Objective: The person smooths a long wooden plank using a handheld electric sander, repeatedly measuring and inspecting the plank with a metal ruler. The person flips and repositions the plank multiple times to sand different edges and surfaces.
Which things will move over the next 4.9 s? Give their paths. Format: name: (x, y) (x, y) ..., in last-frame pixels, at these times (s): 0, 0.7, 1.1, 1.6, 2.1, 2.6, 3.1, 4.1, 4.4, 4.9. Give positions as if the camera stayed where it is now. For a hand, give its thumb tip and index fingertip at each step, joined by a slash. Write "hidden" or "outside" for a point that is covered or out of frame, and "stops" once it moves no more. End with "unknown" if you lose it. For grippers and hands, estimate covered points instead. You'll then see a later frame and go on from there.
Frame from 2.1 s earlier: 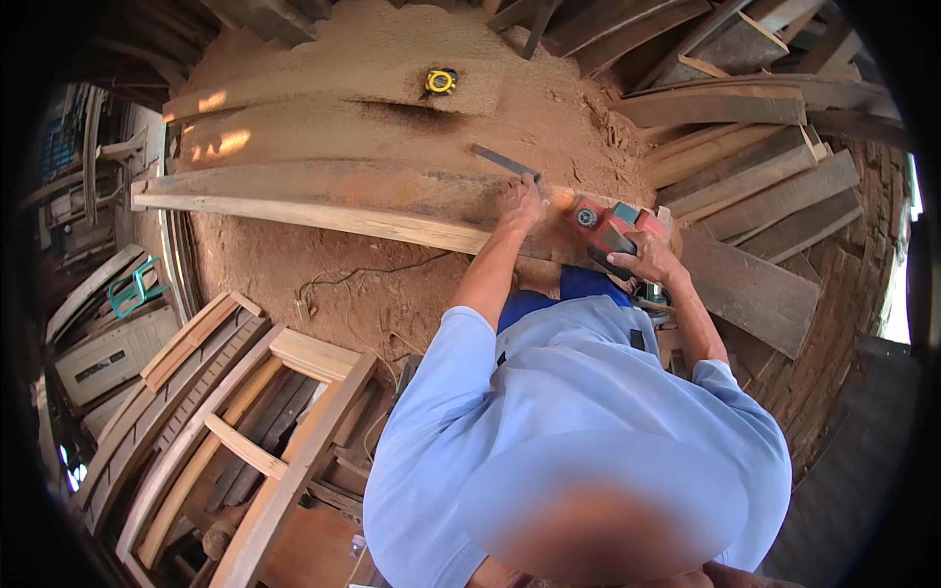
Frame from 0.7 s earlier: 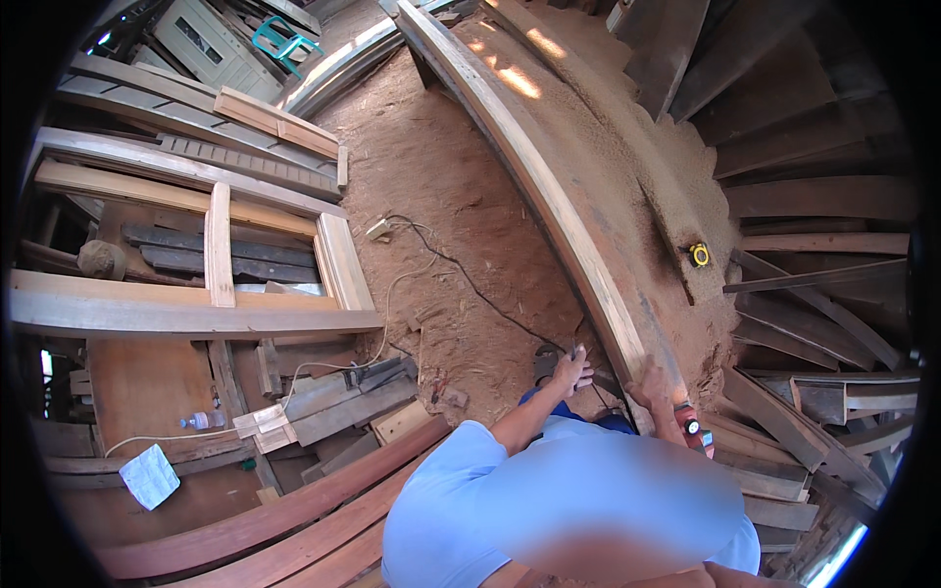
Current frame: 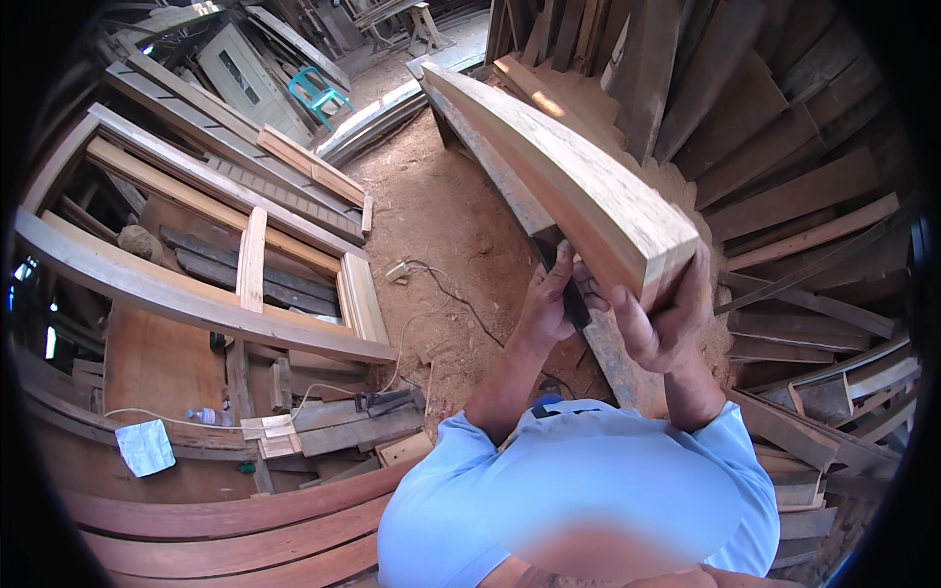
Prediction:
long pale wooden plank: (566, 173) (536, 141) (535, 144) (535, 160) (504, 181) (537, 198) (535, 188) (536, 181) (554, 185) (550, 195)
metal try square with black handle: (556, 253) (421, 243) (347, 203) (367, 167) (371, 155) (449, 115) (491, 97) (482, 83) (485, 76) (507, 92)
left hand: (562, 247)/(592, 238) (405, 276)/(407, 276) (360, 261)/(357, 259) (378, 229)/(376, 231) (377, 224)/(374, 222) (425, 172)/(423, 172) (462, 128)/(465, 128) (453, 109)/(454, 110) (456, 113)/(456, 114) (471, 129)/(472, 132)
right hand: (617, 294)/(681, 204) (539, 227)/(614, 97) (534, 257)/(612, 118) (539, 276)/(628, 126) (527, 292)/(620, 139) (550, 329)/(631, 190) (553, 339)/(644, 226) (562, 346)/(644, 227) (561, 334)/(657, 183) (564, 327)/(648, 193)

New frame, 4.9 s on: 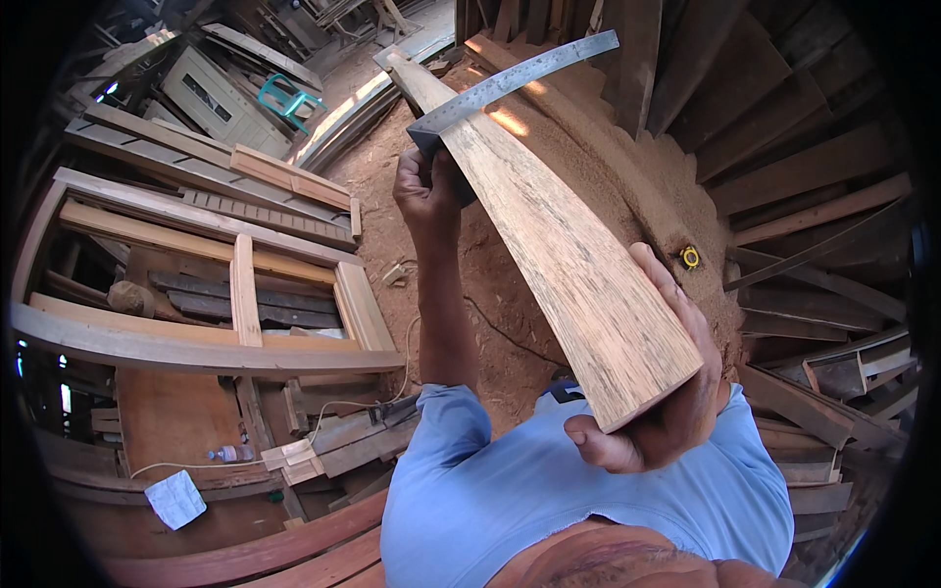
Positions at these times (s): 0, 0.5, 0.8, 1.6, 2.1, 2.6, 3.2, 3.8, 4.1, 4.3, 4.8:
long pale wooden plank: (544, 235) (592, 216) (564, 244) (573, 255) stops
metal try square with black handle: (478, 97) (561, 139) (548, 205) (601, 287) (549, 313) (600, 427) (648, 461) (637, 460) (632, 460) (633, 464) (502, 428)
red electric planer (sander): hidden hidden (710, 434) (704, 438) (714, 414) (687, 361) (716, 432) (706, 376) (704, 401) (711, 400) (656, 349)
left hand: (441, 150)/(442, 152) (521, 177)/(520, 179) (518, 245)/(515, 246) (578, 309)/(577, 305) (551, 350)/(546, 349) (603, 431)/(598, 421) (637, 506)/(667, 498) (645, 530)/(653, 527) (643, 522)/(661, 511) (634, 509)/(638, 504) (533, 443)/(534, 443)
right hand: (569, 442)/(678, 282) (671, 365)/(711, 319) (649, 388)/(673, 363) (701, 484)/(717, 467) (702, 436)/(705, 425) (689, 382)/(682, 382) (724, 453)/(720, 455) (704, 411)/(703, 412) (709, 425)/(706, 430) (714, 423)/(712, 430) (659, 363)/(656, 378)

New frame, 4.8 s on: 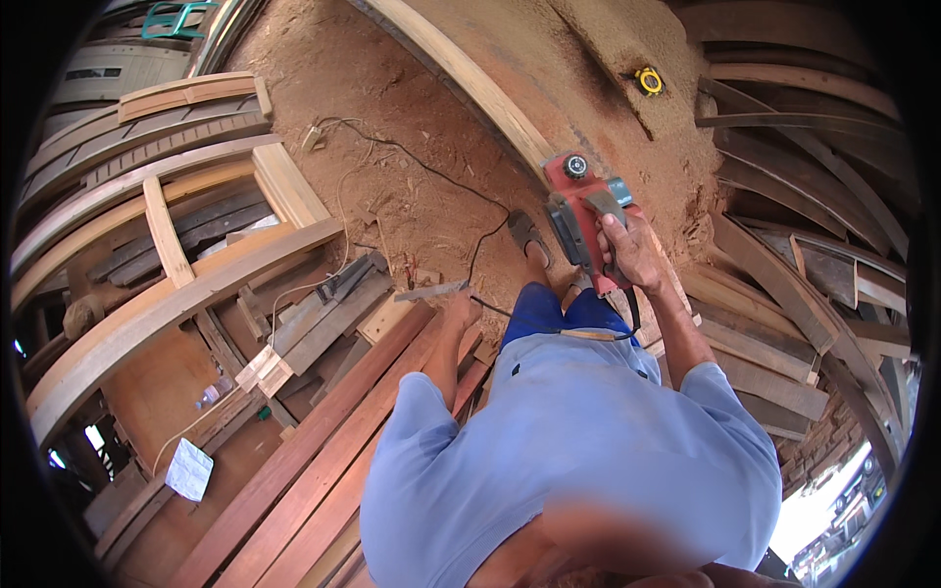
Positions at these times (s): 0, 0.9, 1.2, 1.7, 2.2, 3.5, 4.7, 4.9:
metal try square with black handle: (438, 290) (435, 238) (450, 253) (486, 274) (446, 257) hidden hidden hidden
red electric planer (sander): (588, 218) (394, 0) (434, 34) (541, 147) (478, 66) outside outside outside
left hand: (475, 303)/(477, 301) (451, 234)/(449, 236) (465, 246)/(464, 249) (494, 276)/(492, 276) (466, 256)/(466, 258) (449, 74)/(454, 80) (444, 80)/(446, 86) (450, 92)/(451, 94)
right hand: (605, 221)/(603, 239) outside/(405, 8) (424, 23)/(444, 45) (559, 193)/(564, 184) (458, 57)/(479, 81) (405, 18)/(429, 33) outside outside

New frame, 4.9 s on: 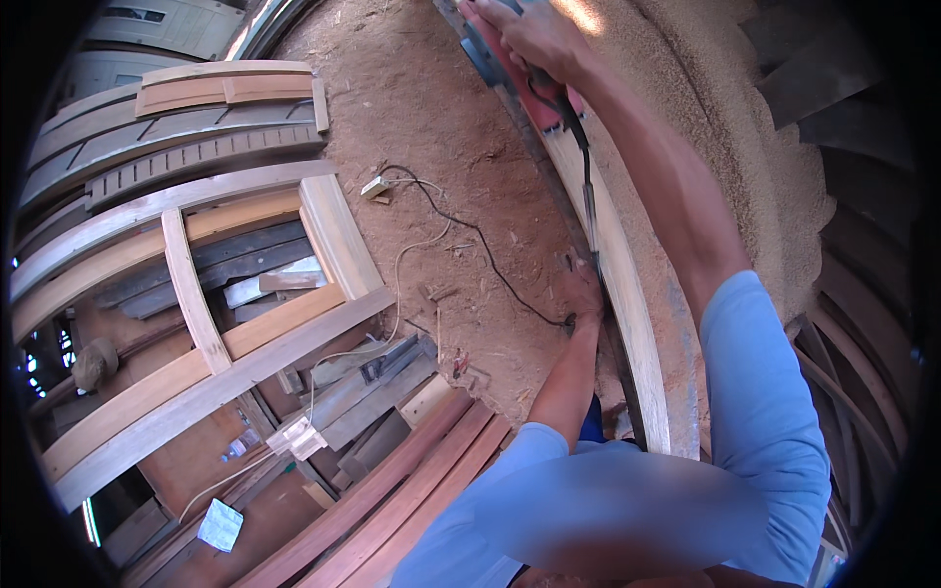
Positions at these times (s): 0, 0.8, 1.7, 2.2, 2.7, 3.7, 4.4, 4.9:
long pale wooden plank: (588, 198) (588, 198) (605, 218) (590, 241) (598, 265) (617, 214) (693, 506) outside
metal try square with black handle: hidden hidden hidden hidden hidden (582, 416) outside (505, 579)
red electric planer (sander): (515, 56) (666, 444) (719, 420) (698, 504) (684, 506) (690, 500) hidden hidden
left hand: (581, 257)/(575, 247) (535, 314)/(531, 304) (619, 321)/(602, 298) (636, 373)/(625, 362) (648, 422)/(631, 414) (592, 414)/(588, 421) outside (509, 581)/(496, 572)
right hand: (491, 15)/(516, 51) (661, 469)/(665, 434) (728, 411)/(716, 407) (692, 500)/(695, 489) (679, 509)/(674, 503) (652, 440)/(680, 417) outside unknown

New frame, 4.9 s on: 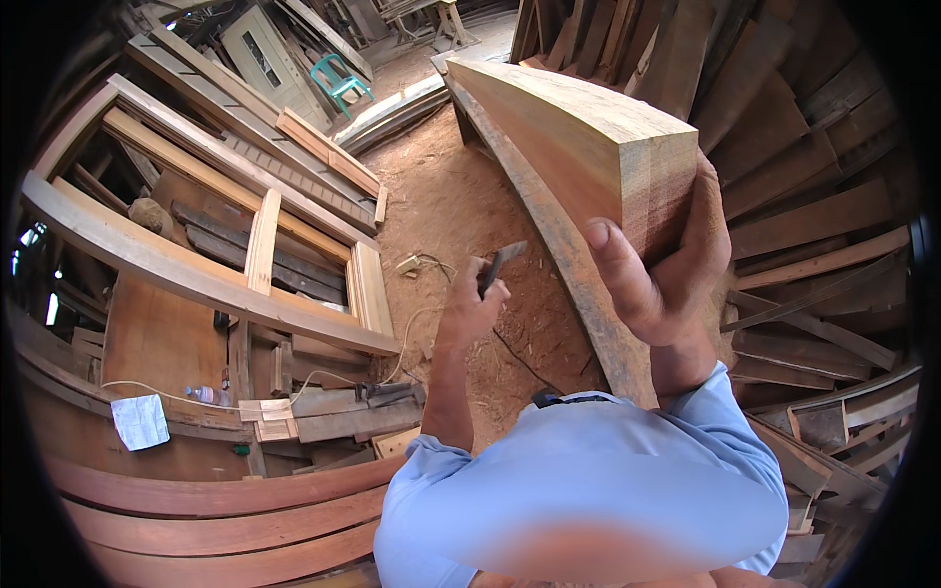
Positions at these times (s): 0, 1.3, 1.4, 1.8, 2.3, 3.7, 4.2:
long pale wooden plank: (573, 135) (546, 180) (546, 181) (554, 185) (563, 180) (556, 190) (548, 181)
metal try square with black handle: (500, 260) (524, 106) (521, 108) (531, 124) (548, 127) (485, 215) (452, 165)
left hand: (503, 278)/(493, 273) (489, 141)/(491, 141) (488, 142)/(490, 142) (493, 161)/(494, 160) (506, 174)/(506, 170) (521, 200)/(553, 183) (496, 171)/(517, 160)
right hand: (595, 231)/(649, 124) (552, 336)/(638, 203) (549, 338)/(637, 205) (549, 344)/(641, 213) (562, 339)/(651, 210) (578, 316)/(639, 187) (572, 285)/(645, 180)

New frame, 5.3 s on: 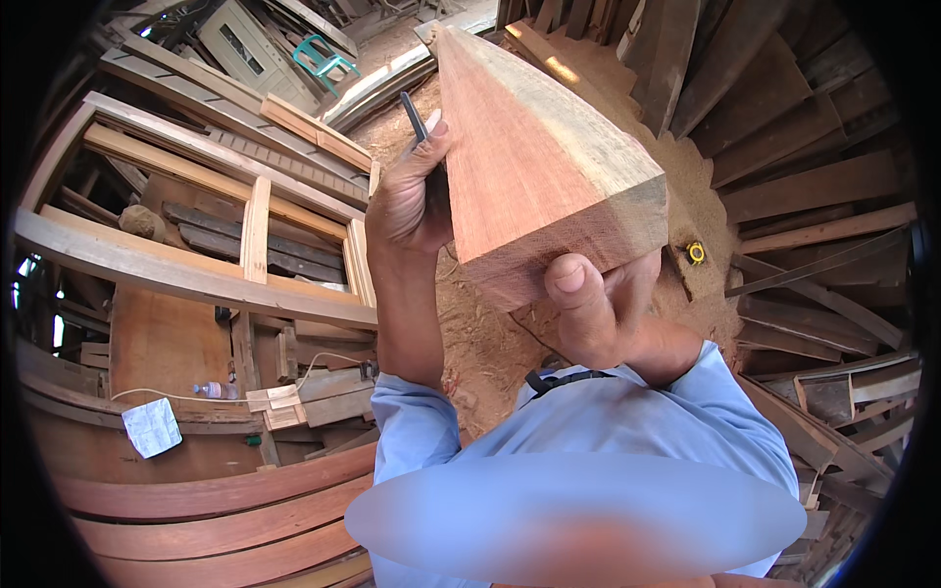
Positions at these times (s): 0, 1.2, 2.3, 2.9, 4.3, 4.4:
long pale wooden plank: (522, 150) (546, 144) (499, 148) (529, 179) (551, 185) (553, 179)
metal try square with black handle: (416, 121) (459, 180) (565, 143) (470, 208) (533, 330) (516, 338)
left hand: (436, 125)/(472, 109) (478, 153)/(528, 129) (484, 183)/(530, 156) (502, 202)/(541, 181) (538, 338)/(539, 332) (525, 341)/(526, 336)
right hand: (548, 269)/(615, 134) (576, 285)/(590, 95) (503, 303)/(564, 129) (539, 338)/(588, 197) (627, 349)/(650, 328) (633, 346)/(654, 325)

